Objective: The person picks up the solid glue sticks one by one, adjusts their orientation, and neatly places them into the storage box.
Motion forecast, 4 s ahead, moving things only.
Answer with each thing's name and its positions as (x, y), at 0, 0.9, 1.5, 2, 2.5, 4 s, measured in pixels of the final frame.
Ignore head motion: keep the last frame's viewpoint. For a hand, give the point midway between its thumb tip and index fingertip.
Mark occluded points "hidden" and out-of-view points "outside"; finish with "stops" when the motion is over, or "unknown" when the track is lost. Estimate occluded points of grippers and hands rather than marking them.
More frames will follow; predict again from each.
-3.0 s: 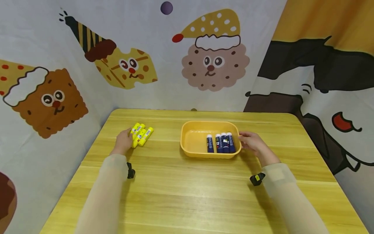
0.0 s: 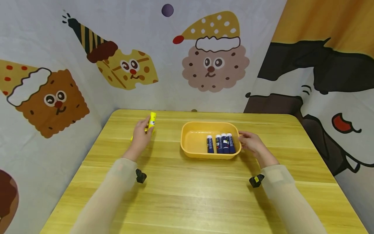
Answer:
yellow glue stick: (152, 122) (171, 127) (182, 129) (192, 131) (199, 135) (204, 141)
left hand: (152, 121) (170, 124) (182, 126) (193, 128) (199, 132) (204, 139)

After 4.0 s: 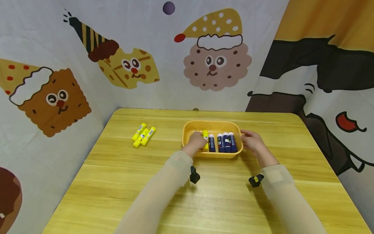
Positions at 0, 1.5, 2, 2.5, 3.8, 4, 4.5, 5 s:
left hand: (205, 138) (210, 139) (210, 136) (206, 132) (168, 118) (162, 120) (146, 121) (137, 124)

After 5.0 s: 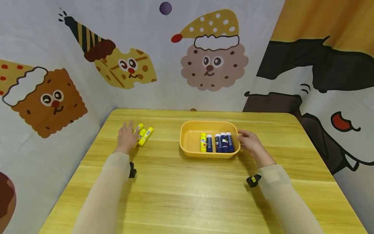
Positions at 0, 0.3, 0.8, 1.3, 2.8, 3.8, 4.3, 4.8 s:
yellow glue stick: (137, 131) (137, 131) (137, 131) (137, 131) (130, 125) (142, 118) (158, 121) (168, 124)
left hand: (135, 124) (135, 126) (135, 129) (136, 130) (128, 124) (140, 116) (156, 118) (167, 121)

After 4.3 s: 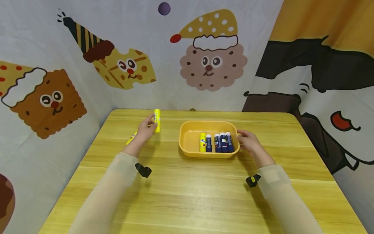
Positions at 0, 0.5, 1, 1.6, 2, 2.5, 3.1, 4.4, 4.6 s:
yellow glue stick: (157, 121) (167, 124) (178, 128) (187, 131) (192, 133) (197, 135) (197, 137) (200, 142) (200, 141)
left hand: (155, 118) (167, 121) (178, 125) (188, 128) (193, 129) (197, 131) (196, 134) (199, 139) (199, 139)

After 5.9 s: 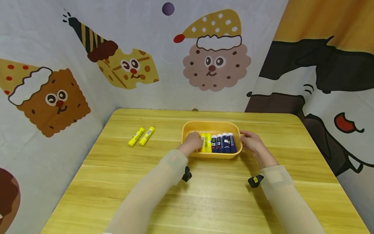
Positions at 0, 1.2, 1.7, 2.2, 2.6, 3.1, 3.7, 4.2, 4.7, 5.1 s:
left hand: (202, 145) (195, 121) (181, 119) (167, 122) (159, 124) (147, 126) (141, 128) (138, 131) stops

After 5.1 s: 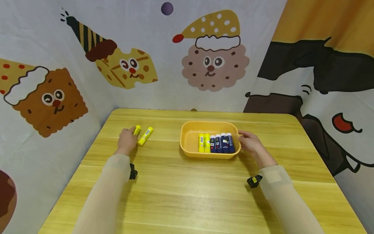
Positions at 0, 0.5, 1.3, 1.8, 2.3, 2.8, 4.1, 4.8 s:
yellow glue stick: (136, 133) (134, 132) (136, 129) (144, 128) (154, 127) (163, 128) (182, 127) (192, 129)
left hand: (135, 130) (134, 129) (133, 125) (142, 123) (153, 123) (164, 123) (185, 123) (194, 125)

